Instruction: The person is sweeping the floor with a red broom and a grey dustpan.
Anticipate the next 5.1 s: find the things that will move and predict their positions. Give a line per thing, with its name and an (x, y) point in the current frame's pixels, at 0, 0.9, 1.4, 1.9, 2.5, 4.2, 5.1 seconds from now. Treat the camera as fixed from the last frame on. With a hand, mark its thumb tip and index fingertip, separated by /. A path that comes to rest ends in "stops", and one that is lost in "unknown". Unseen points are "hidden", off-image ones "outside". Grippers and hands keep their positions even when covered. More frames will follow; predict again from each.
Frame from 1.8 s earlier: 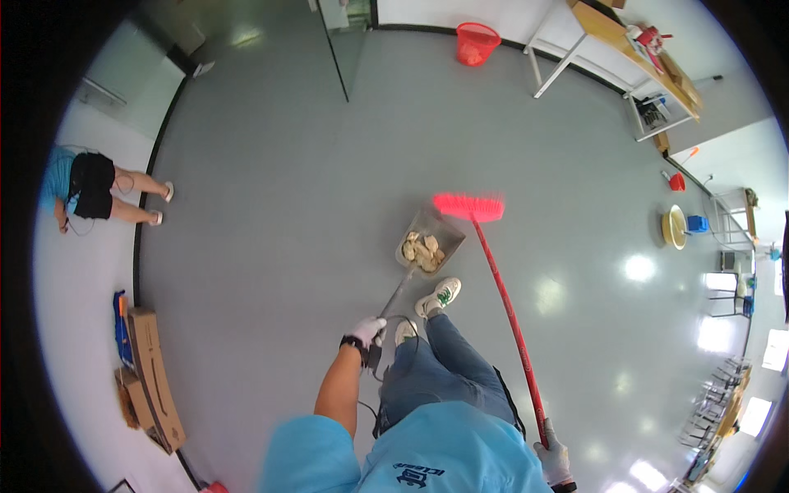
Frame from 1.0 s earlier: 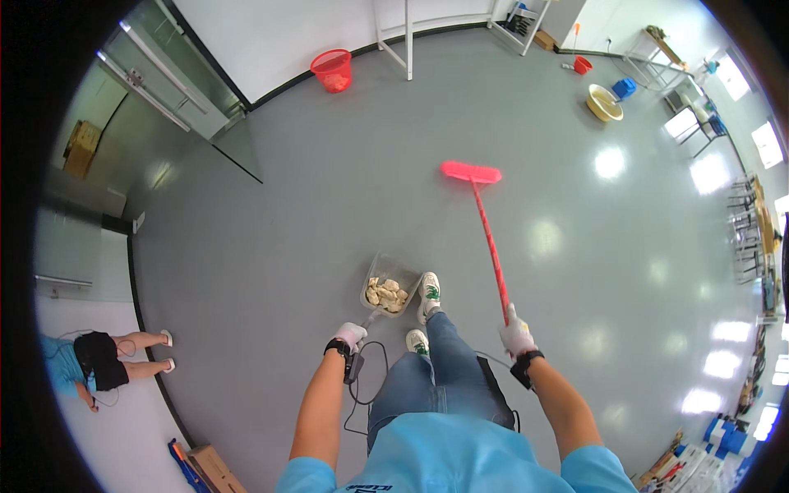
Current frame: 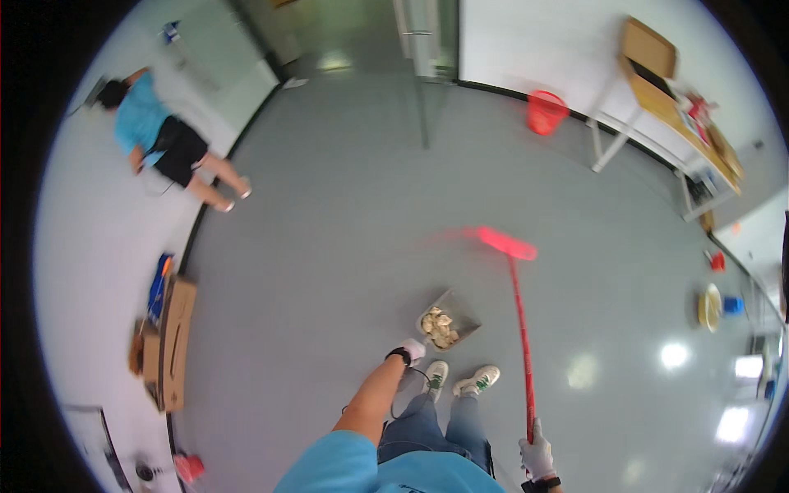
red broom: (507, 244) (437, 265) (404, 309) (402, 280) (367, 332) (381, 375) (390, 443)
grey long-handled dustpan: (448, 320) (424, 324) (404, 335) (404, 334) (399, 339) (351, 441) outside
left hand: (415, 356)/(414, 356) (406, 353)/(408, 358) (406, 354)/(406, 356) (391, 364)/(392, 373) (394, 369)/(394, 372) (353, 479)/(354, 484) outside
right hand: (519, 447)/(532, 425) (509, 471)/(518, 446) (504, 492)/(511, 468) (509, 471)/(517, 446) outside/(524, 481) outside/(492, 482) (375, 463)/(376, 464)

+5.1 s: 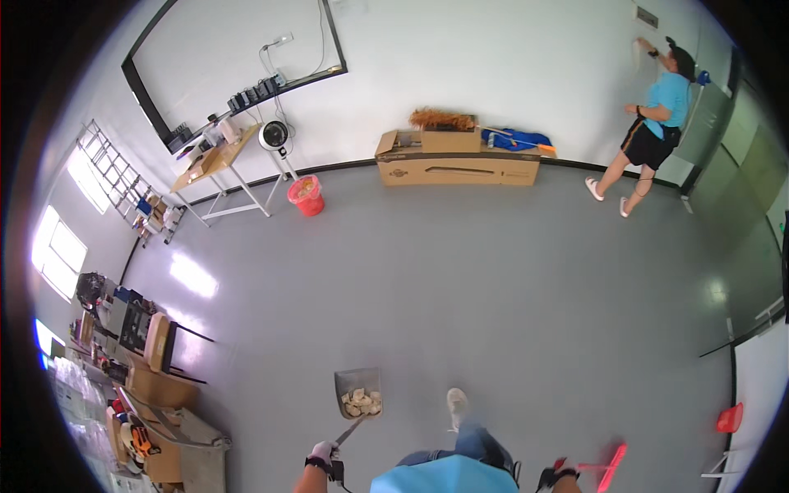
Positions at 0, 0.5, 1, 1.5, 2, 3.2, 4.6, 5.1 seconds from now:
red broom: (613, 467) (552, 344) (453, 209) (405, 156) (373, 153) (345, 153) (296, 188) (312, 121)
grey long-handled dustpan: (359, 393) (312, 380) (283, 335) (263, 238) (256, 212) (260, 196) (267, 216) (274, 220)
left hand: (337, 442)/(337, 444) (290, 422)/(288, 424) (252, 361)/(253, 361) (230, 269)/(230, 270) (233, 230)/(232, 230) (234, 206)/(233, 207) (249, 227)/(250, 229) (239, 234)/(240, 235)
right hand: (557, 462)/(557, 464) (480, 330)/(480, 330) (406, 252)/(407, 250) (363, 205)/(364, 203) (344, 204)/(343, 204) (307, 200)/(303, 201) (198, 252)/(199, 254) (275, 153)/(274, 153)

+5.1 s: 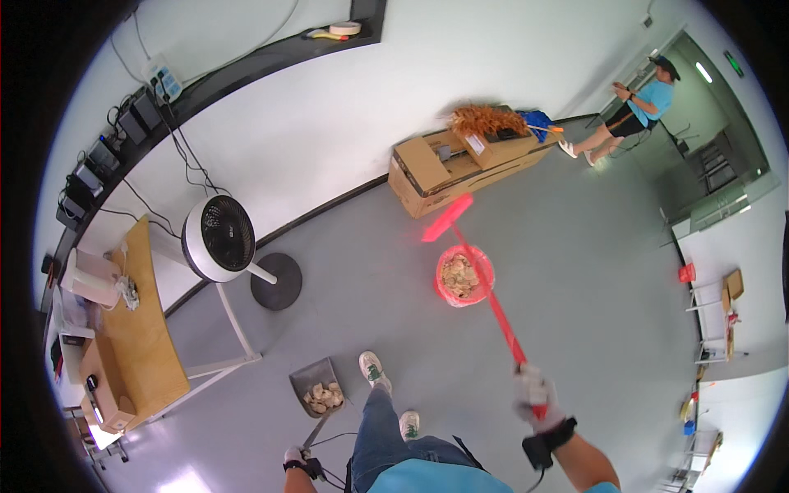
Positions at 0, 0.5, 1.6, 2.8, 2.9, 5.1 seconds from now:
red broom: (449, 217) (456, 205) (324, 198) (310, 240) (315, 245) (547, 316)
left hand: (306, 454)/(309, 452) (310, 460)/(312, 461) (311, 456)/(313, 456) (311, 451)/(313, 450) (311, 451)/(313, 450) (312, 439)/(309, 439)
right hand: (530, 370)/(539, 374) (448, 286)/(449, 289) (459, 319)/(463, 321) (449, 375)/(458, 373) (456, 384)/(464, 381) (529, 452)/(526, 459)

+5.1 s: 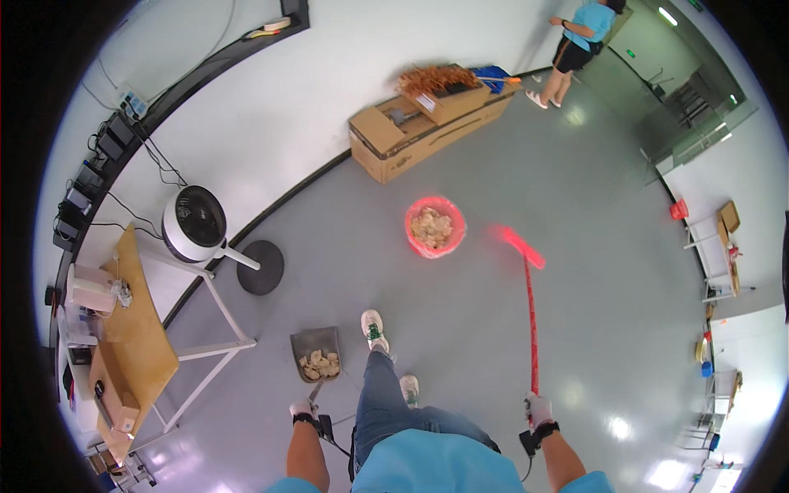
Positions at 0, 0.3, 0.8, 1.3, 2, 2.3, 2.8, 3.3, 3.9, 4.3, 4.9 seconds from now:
red broom: (523, 248) (496, 259) (498, 259) (497, 261) (497, 251) (488, 291) (442, 368) (358, 447) outside outside outside
grey long-handled dustpan: (317, 354) (305, 359) (310, 347) (310, 350) (315, 351) (312, 367) (285, 411) (259, 442) (238, 469) (226, 481) (202, 479)
left hand: (312, 407)/(309, 408) (304, 414)/(307, 417) (310, 415)/(306, 414) (304, 419)/(303, 413) (287, 403)/(289, 409) (272, 412)/(273, 419) (237, 435)/(239, 441) (209, 448)/(208, 452) (198, 468)/(197, 473) (189, 476)/(189, 480) (175, 472)/(174, 476)
right hand: (529, 395)/(527, 404) (507, 386)/(508, 393) (497, 368)/(500, 378) (492, 364)/(495, 375) (478, 377)/(474, 385) (451, 432)/(445, 438) outside outside outside outside outside

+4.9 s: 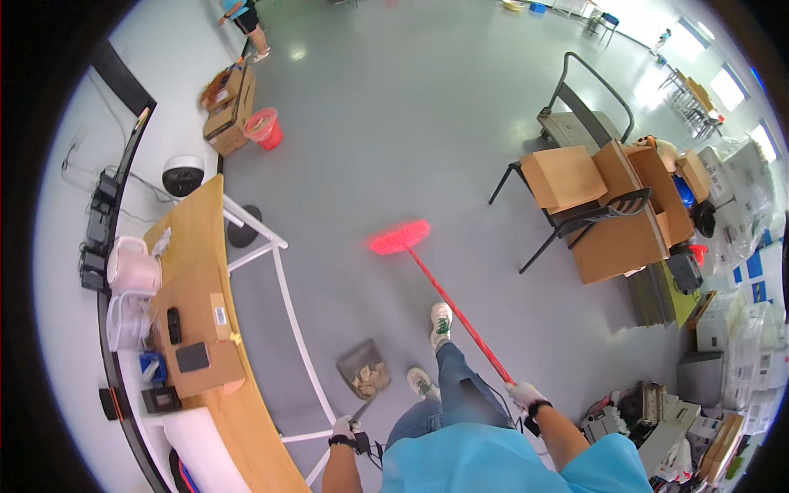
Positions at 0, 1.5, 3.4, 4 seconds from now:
red broom: (401, 238) (456, 185) (355, 314) (307, 283)
grey long-handled dustpan: (364, 370) (373, 371) (348, 381) (346, 368)
left hand: (348, 416)/(352, 420) (334, 458)/(338, 457) (361, 431)/(359, 428) (362, 437)/(359, 432)
right hand: (506, 386)/(513, 398) (506, 323)/(508, 330) (560, 385)/(561, 384) (517, 314)/(523, 311)

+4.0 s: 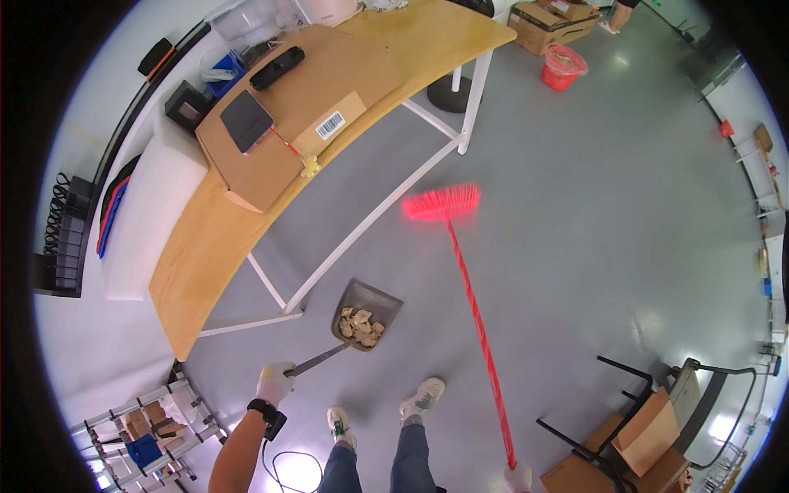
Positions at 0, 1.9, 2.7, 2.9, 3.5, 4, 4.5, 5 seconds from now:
red broom: (443, 205) (465, 288) (489, 228) (478, 294) (451, 424) (568, 452) (461, 450) (449, 490)
grey long-handled dustpan: (365, 316) (362, 323) (359, 338) (358, 344) (368, 360) (361, 368) (358, 369) (374, 421)
left hand: (291, 377)/(295, 367) (299, 368)/(302, 361) (295, 357)/(300, 353) (298, 352)/(303, 349) (287, 363)/(291, 354) (286, 394)/(290, 381) (288, 396)/(291, 383) (295, 417)/(301, 406)
right hand: (505, 466)/(510, 467) outside (454, 450)/(458, 453) outside outside outside outside outside

